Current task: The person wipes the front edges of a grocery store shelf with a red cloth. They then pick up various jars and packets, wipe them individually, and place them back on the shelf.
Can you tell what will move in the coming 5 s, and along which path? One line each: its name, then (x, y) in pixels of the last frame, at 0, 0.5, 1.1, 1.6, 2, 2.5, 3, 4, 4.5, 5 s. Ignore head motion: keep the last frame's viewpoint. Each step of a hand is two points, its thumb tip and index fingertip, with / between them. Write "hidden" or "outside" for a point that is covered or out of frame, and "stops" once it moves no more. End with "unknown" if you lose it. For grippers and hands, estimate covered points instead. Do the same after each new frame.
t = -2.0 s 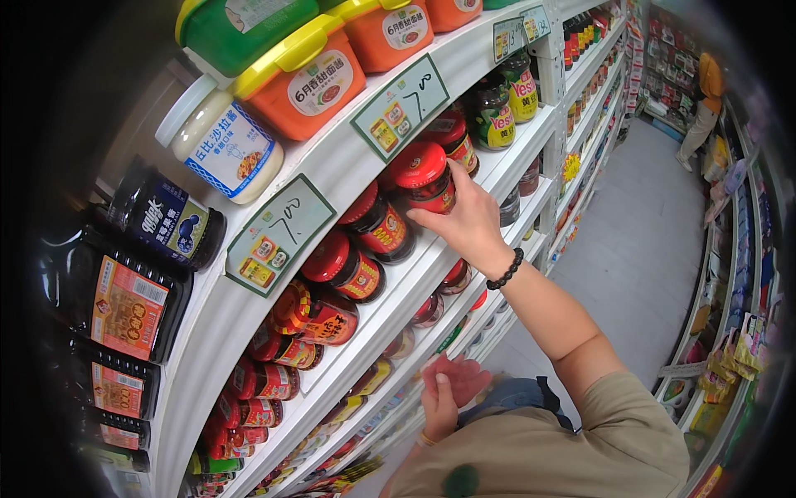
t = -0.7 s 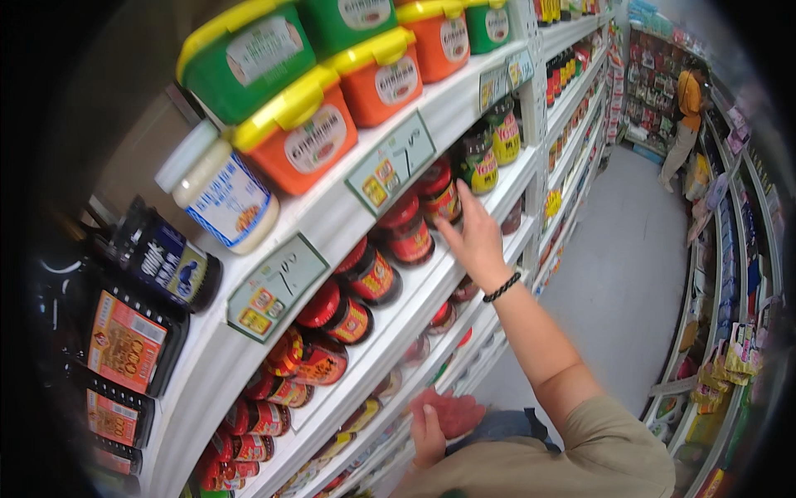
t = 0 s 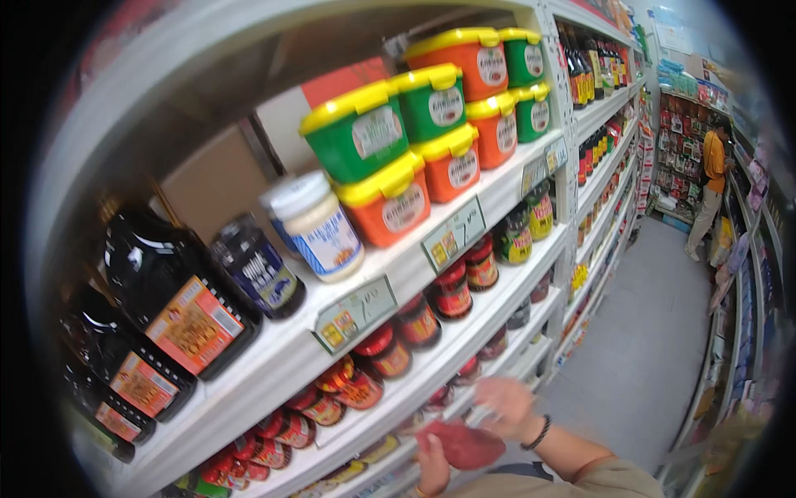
red cloth: (464, 444) (498, 408) (515, 322) (490, 375) (429, 430) (367, 467) (318, 464) (345, 496) (369, 487) (395, 481)
left hand: (428, 433)/(435, 418) (452, 436)/(452, 418) (466, 455)/(473, 445) (467, 456)/(475, 444) (462, 455)/(470, 444) (385, 478)/(361, 470) (323, 482)/(306, 463) outside/(323, 497) outside/(349, 487) (374, 485)/(376, 467)
right hand: (473, 412)/(473, 392) (495, 376)/(492, 363) (502, 303)/(497, 298) (473, 344)/(465, 337) (420, 397)/(405, 390) (383, 465)/(371, 446) (395, 431)/(387, 421) outside outside (506, 385)/(502, 372)

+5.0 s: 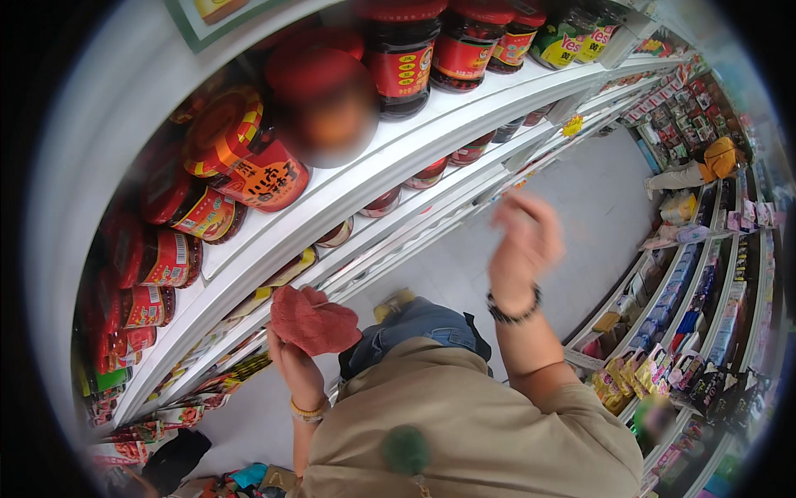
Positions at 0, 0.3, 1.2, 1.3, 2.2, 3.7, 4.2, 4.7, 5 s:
red cloth: (313, 321) (330, 322) (334, 321) (333, 322) (339, 316) (341, 319) stops
left hand: (287, 329)/(288, 299) (287, 329)/(291, 298) (298, 327)/(302, 298) (297, 328)/(299, 298) (304, 324)/(307, 296) (315, 326)/(320, 308) (319, 331)/(321, 320) stops
right hand: (507, 213)/(508, 191) (435, 186)/(462, 162) (454, 139)/(490, 116) (454, 139)/(491, 116) (410, 193)/(443, 162) (365, 241)/(372, 210) (332, 236)/(338, 215) (382, 189)/(390, 175) (371, 198)/(384, 181)

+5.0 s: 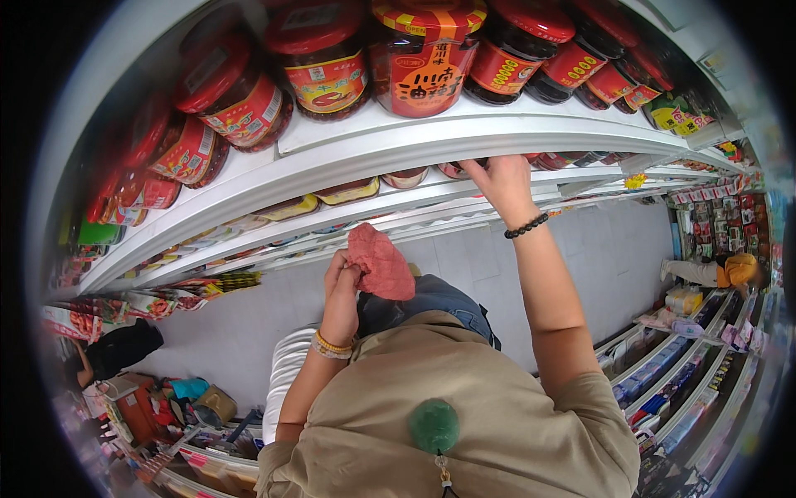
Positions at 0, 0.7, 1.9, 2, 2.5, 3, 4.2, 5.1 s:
red cloth: (381, 263) (389, 253) (501, 280) (501, 296) (489, 334) (495, 339) (525, 309) (513, 300)
left hand: (355, 264)/(364, 257) (371, 261)/(378, 244) (332, 243)/(336, 237) (327, 230)/(334, 231) (327, 205)/(342, 219) (325, 204)/(341, 214) (289, 188)/(300, 181) (310, 191)/(313, 186)
right hand: (459, 158)/(475, 148) (401, 274)/(401, 230) (515, 268)/(523, 258) (519, 285)/(524, 278) (510, 328)/(514, 329) (520, 333)/(520, 331) (535, 304)/(533, 302) (525, 291)/(519, 289)

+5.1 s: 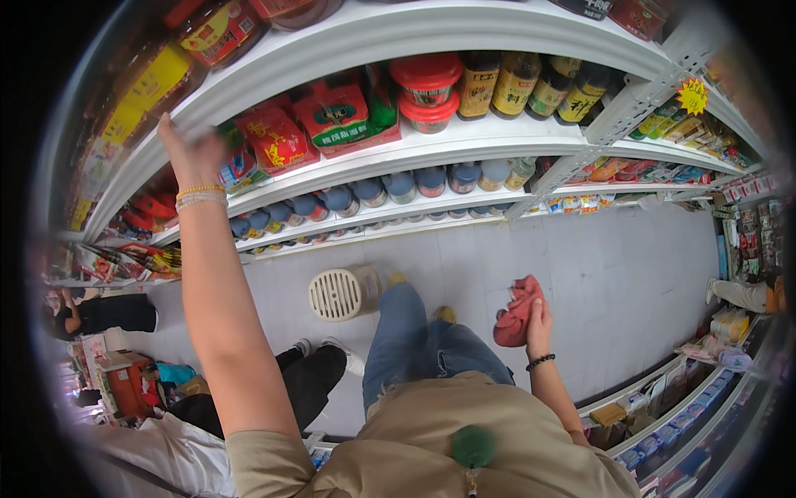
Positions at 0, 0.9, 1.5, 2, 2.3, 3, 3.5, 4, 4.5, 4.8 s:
red cloth: (517, 312) (389, 224) (394, 229) (403, 169) (400, 178) (396, 218) (399, 218) (409, 223) (383, 232) (423, 226)
red plastic tub with red lid: (429, 77) (429, 77) (426, 95) (389, 195) (392, 202) (434, 133) (432, 95) (433, 94) (428, 79) (428, 79)
left hand: (168, 115)/(185, 115) (375, 210)/(384, 207) (381, 219)/(387, 214) (377, 182)/(414, 180) (387, 187)/(405, 183) (388, 241)/(392, 240) (391, 235)/(394, 243) (400, 237)/(403, 242) (376, 216)/(383, 202) (409, 218)/(431, 221)
right hand: (537, 298)/(529, 296) (423, 116)/(457, 87) (414, 95)/(457, 64) (384, 234)/(430, 181) (384, 246)/(430, 196) (424, 161)/(489, 120) (419, 94)/(465, 64) (422, 99)/(464, 70) (395, 198)/(421, 167) (406, 257)/(426, 226)

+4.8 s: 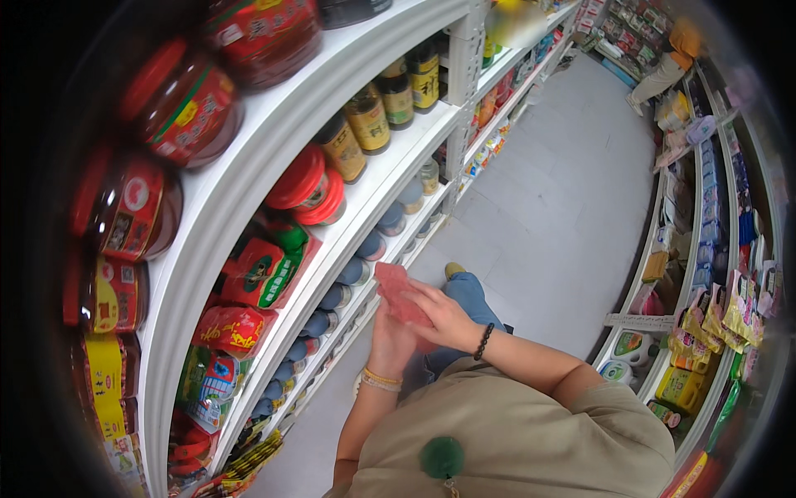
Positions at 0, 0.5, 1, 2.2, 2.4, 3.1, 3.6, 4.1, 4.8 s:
red cloth: (400, 294) (493, 233) (557, 204) (570, 203) (570, 206) (578, 206) (577, 202) (575, 207) (571, 208)
left hand: (384, 298)/(402, 284) (438, 228)/(436, 217) (370, 89)/(340, 84) (330, 100)/(312, 101) (355, 101)/(332, 99) (382, 60)/(357, 58) (384, 65)/(359, 65) (444, 73)/(424, 57) (413, 63)/(398, 53)
right hand: (409, 328)/(402, 293) (504, 216)/(497, 209) (570, 184)/(559, 184) (578, 183)/(568, 182) (577, 186)/(567, 185) (585, 186)/(577, 186) (584, 183)/(576, 182) (581, 188)/(572, 185) (578, 192)/(570, 189)

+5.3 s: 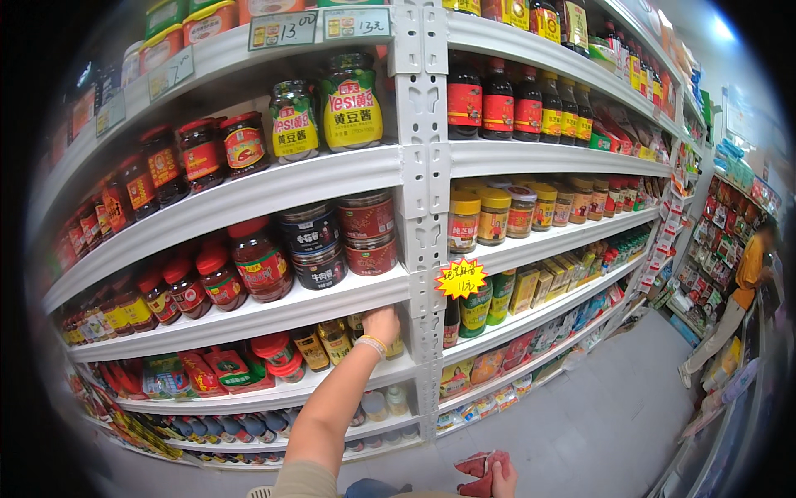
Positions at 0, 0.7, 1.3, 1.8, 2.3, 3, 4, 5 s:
red cloth: (483, 473) (478, 478) (479, 482) (470, 479) (476, 479) (427, 467) (314, 450) (305, 433)
red and green sauce pouch: (234, 369) (234, 369) (234, 369) (234, 369) (234, 369) (234, 369) (230, 376) (263, 435)
left hand: (393, 313)/(389, 302) (394, 308)/(386, 296) (401, 317)/(397, 301) (407, 376)/(399, 360) (416, 374)/(411, 363) (369, 422)/(369, 414) (216, 383)/(212, 379) (248, 426)/(251, 421)
right hand: (495, 459)/(492, 455) (492, 467)/(489, 463) (495, 470)/(491, 467) (483, 466)/(480, 464) (492, 467)/(490, 463) (443, 451)/(438, 450) (327, 442)/(326, 439) (320, 438)/(304, 427)

